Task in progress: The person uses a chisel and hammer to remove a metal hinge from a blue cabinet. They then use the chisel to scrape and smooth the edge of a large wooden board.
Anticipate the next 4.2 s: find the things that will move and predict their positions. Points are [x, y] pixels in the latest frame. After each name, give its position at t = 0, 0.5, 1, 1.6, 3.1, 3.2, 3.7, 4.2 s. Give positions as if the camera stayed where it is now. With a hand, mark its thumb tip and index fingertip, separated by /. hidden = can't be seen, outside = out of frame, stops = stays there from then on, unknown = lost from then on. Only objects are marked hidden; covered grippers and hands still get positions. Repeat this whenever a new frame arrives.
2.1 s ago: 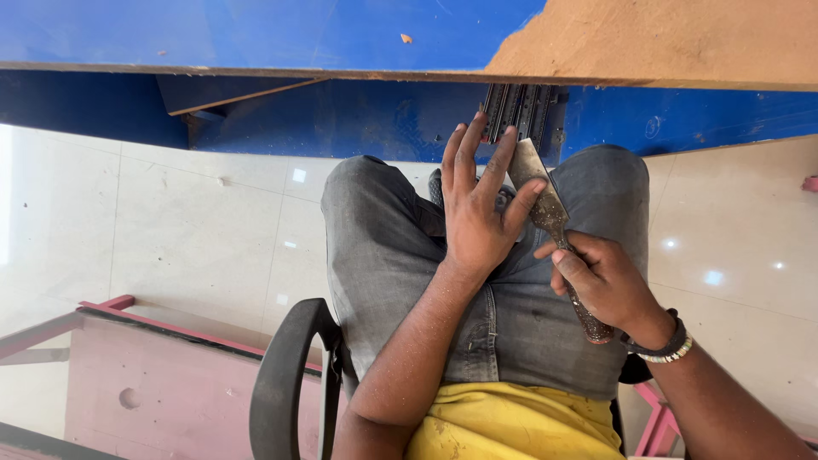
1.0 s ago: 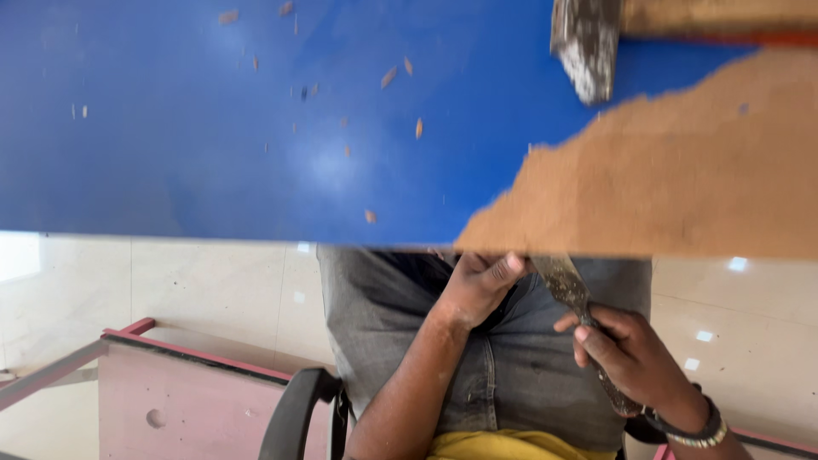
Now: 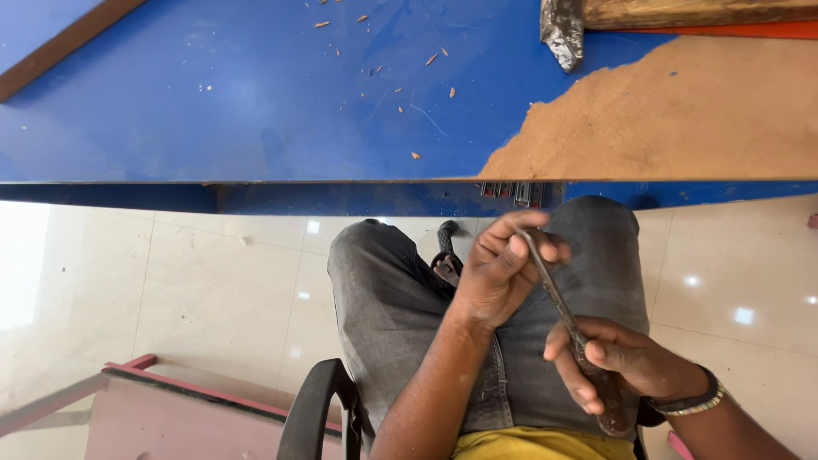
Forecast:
wide chisel with dark wooden handle: [570, 326] [616, 263] [653, 217] [637, 225] [658, 232] [638, 232] [639, 225] [653, 229]
left hand: [519, 240]/[544, 222] [605, 238]/[637, 231] [609, 204]/[649, 213] [587, 205]/[630, 220] [610, 199]/[658, 221] [577, 202]/[624, 209] [588, 211]/[591, 218] [598, 203]/[598, 218]
right hand: [593, 340]/[553, 354] [600, 263]/[590, 275] [631, 218]/[639, 209] [615, 239]/[618, 212] [637, 246]/[640, 217] [612, 246]/[610, 211] [620, 244]/[631, 230] [633, 252]/[641, 225]

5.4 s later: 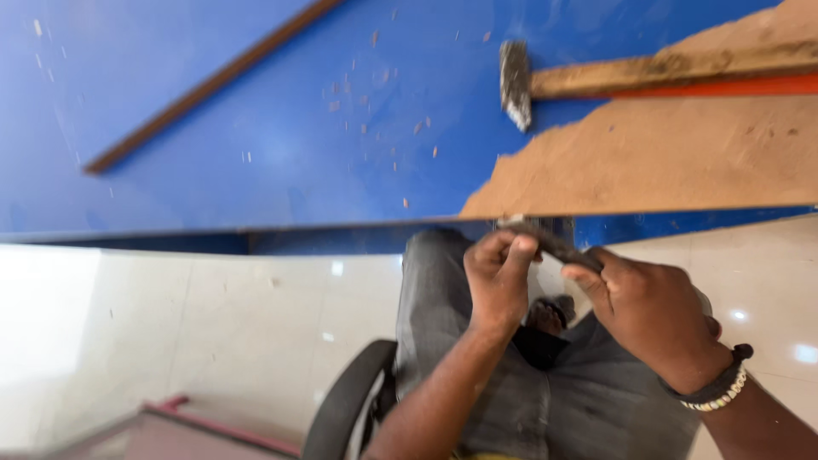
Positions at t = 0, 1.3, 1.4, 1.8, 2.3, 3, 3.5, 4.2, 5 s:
wide chisel with dark wooden handle: [592, 264] [608, 258] [583, 264] [591, 260] [601, 264] [623, 277] [615, 254] [609, 293] [537, 291]
left hand: [532, 237]/[536, 251] [542, 239]/[551, 245] [518, 242]/[527, 244] [528, 237]/[536, 242] [535, 238]/[543, 243] [544, 252]/[549, 259] [545, 239]/[547, 248] [500, 246]/[484, 224] [481, 258]/[514, 250]
right hand: [572, 277]/[589, 266] [576, 273]/[609, 276] [560, 272]/[584, 263] [563, 268]/[592, 266] [574, 270]/[603, 267] [566, 279]/[593, 264] [574, 269]/[603, 259] [617, 303]/[578, 321] [554, 328]/[542, 312]

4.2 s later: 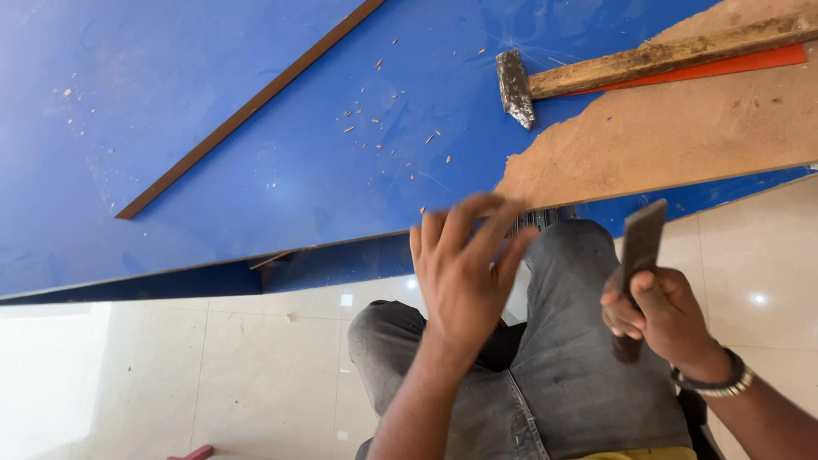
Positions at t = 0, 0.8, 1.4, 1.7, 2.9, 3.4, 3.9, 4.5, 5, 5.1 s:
wide chisel with dark wooden handle: [636, 275] [566, 280] [677, 226] [685, 221] [721, 210] [733, 227] [716, 214] [720, 223] [724, 229] [717, 230]
hammer with wooden handle: [658, 59] [658, 59] [658, 59] [658, 59] [658, 59] [649, 56] [747, 186] outside outside outside
left hand: [531, 234]/[513, 215] [510, 251]/[540, 242] [562, 218]/[601, 231] [815, 296]/[729, 280] [748, 184]/[731, 194] [740, 190]/[726, 202] [730, 178]/[705, 189] [732, 183]/[708, 198] [731, 190]/[710, 202] [729, 190]/[708, 204]
right hand: [646, 283]/[608, 307] [587, 315]/[571, 302] [796, 254]/[800, 228] [788, 246]/[778, 209] [805, 165]/[814, 130] [719, 79]/[740, 11] unknown

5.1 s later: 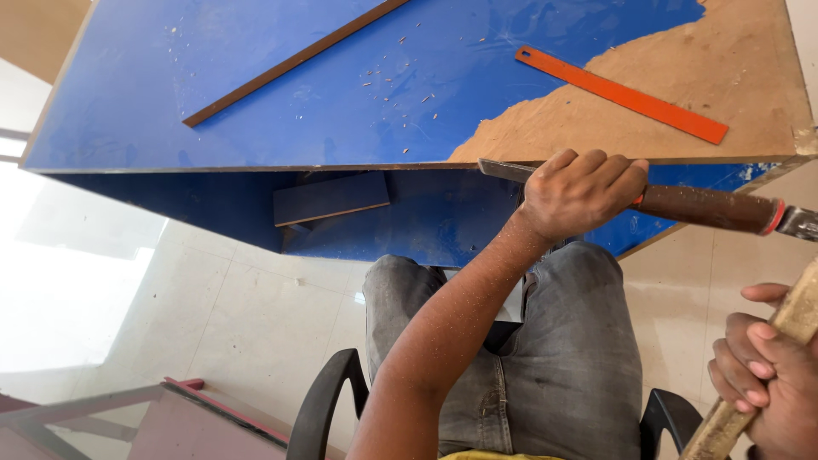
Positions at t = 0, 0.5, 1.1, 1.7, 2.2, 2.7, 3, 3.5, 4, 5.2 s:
wide chisel with dark wooden handle: [629, 195] [622, 206] [622, 204] [615, 201] [611, 197] [614, 187] [612, 193] [608, 191] [602, 193] [578, 236]
hammer with wooden handle: [773, 351] [750, 355] [745, 356] [720, 337] [706, 337] [716, 321] [716, 328] [710, 329] [726, 328] [781, 339]
left hand: [641, 163]/[624, 173] [639, 177]/[624, 186] [643, 181]/[626, 188] [636, 185]/[631, 180] [628, 185]/[627, 183] [627, 182]/[626, 175] [629, 179]/[630, 172] [625, 178]/[620, 178] [620, 188]/[618, 182] [660, 241]/[633, 242]
right hand: [764, 323]/[758, 300] [743, 337]/[746, 317] [760, 347]/[760, 334] [749, 337]/[747, 316] [735, 332]/[734, 317] [756, 325]/[763, 312] [747, 320]/[750, 310] [751, 316]/[749, 305] [758, 319]/[758, 311] outside/[816, 313]

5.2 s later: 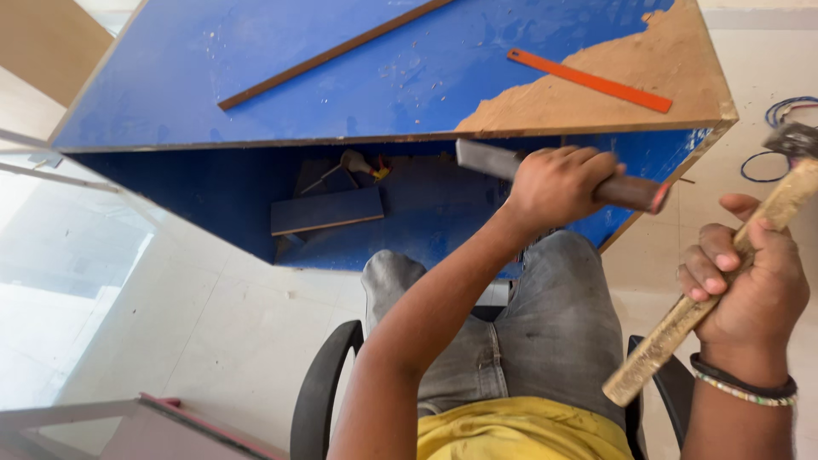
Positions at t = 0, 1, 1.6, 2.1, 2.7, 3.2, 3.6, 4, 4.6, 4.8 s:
wide chisel with dark wooden handle: [560, 176] [586, 176] [586, 170] [588, 164] [582, 155] stops
hammer with wooden handle: [725, 266] [701, 307] [689, 311] [698, 292] [703, 285] [719, 273] [719, 272] [712, 270] [726, 266] [728, 272]
left hand: [622, 172]/[602, 176] [639, 180]/[633, 170] [635, 171]/[634, 163] [629, 160]/[631, 156] [628, 149]/[624, 151] [629, 150]/[623, 152] [622, 156]/[618, 157] [622, 157]/[620, 157] [623, 151]/[620, 152] [622, 149]/[619, 150]
right hand: [769, 215]/[734, 200] [728, 276]/[706, 275] [705, 269]/[688, 265] [721, 242]/[699, 241] [721, 229]/[705, 239] [724, 226]/[710, 238] [720, 227]/[700, 237] [711, 229]/[697, 243] [723, 219]/[709, 237] [728, 222]/[716, 233]

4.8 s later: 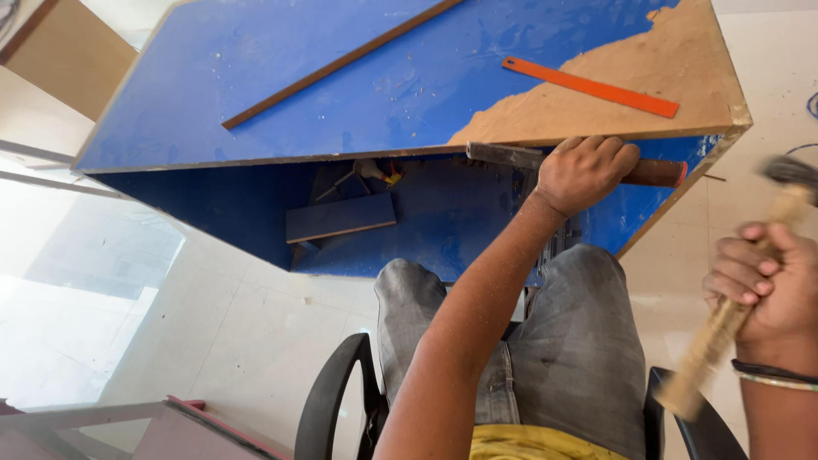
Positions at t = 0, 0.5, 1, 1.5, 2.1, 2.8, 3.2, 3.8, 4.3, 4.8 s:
wide chisel with dark wooden handle: [576, 164] [578, 162] [576, 161] [573, 157] [573, 246] [535, 276] [524, 273] [537, 287] [524, 255] [527, 254]
hammer with wooden handle: [741, 287] [730, 280] [730, 273] [698, 283] [682, 305] [546, 311] [529, 279] [545, 285] [539, 273] [537, 268]
left hand: [625, 155]/[621, 156] [623, 154]/[622, 153] [624, 150]/[621, 151] [621, 151]/[620, 150] [603, 255]/[600, 247] [542, 279]/[542, 244] [483, 164]/[482, 162] [445, 181]/[471, 200] [476, 216]/[486, 213] [484, 216]/[500, 221]
right hand: [741, 233]/[728, 245] [739, 232]/[724, 247] [748, 225]/[736, 245] [718, 224]/[704, 241] [692, 242]/[665, 267] [531, 298]/[530, 275] [514, 248]/[508, 251] [524, 258]/[521, 254] [527, 244]/[519, 240] [533, 250]/[516, 256]

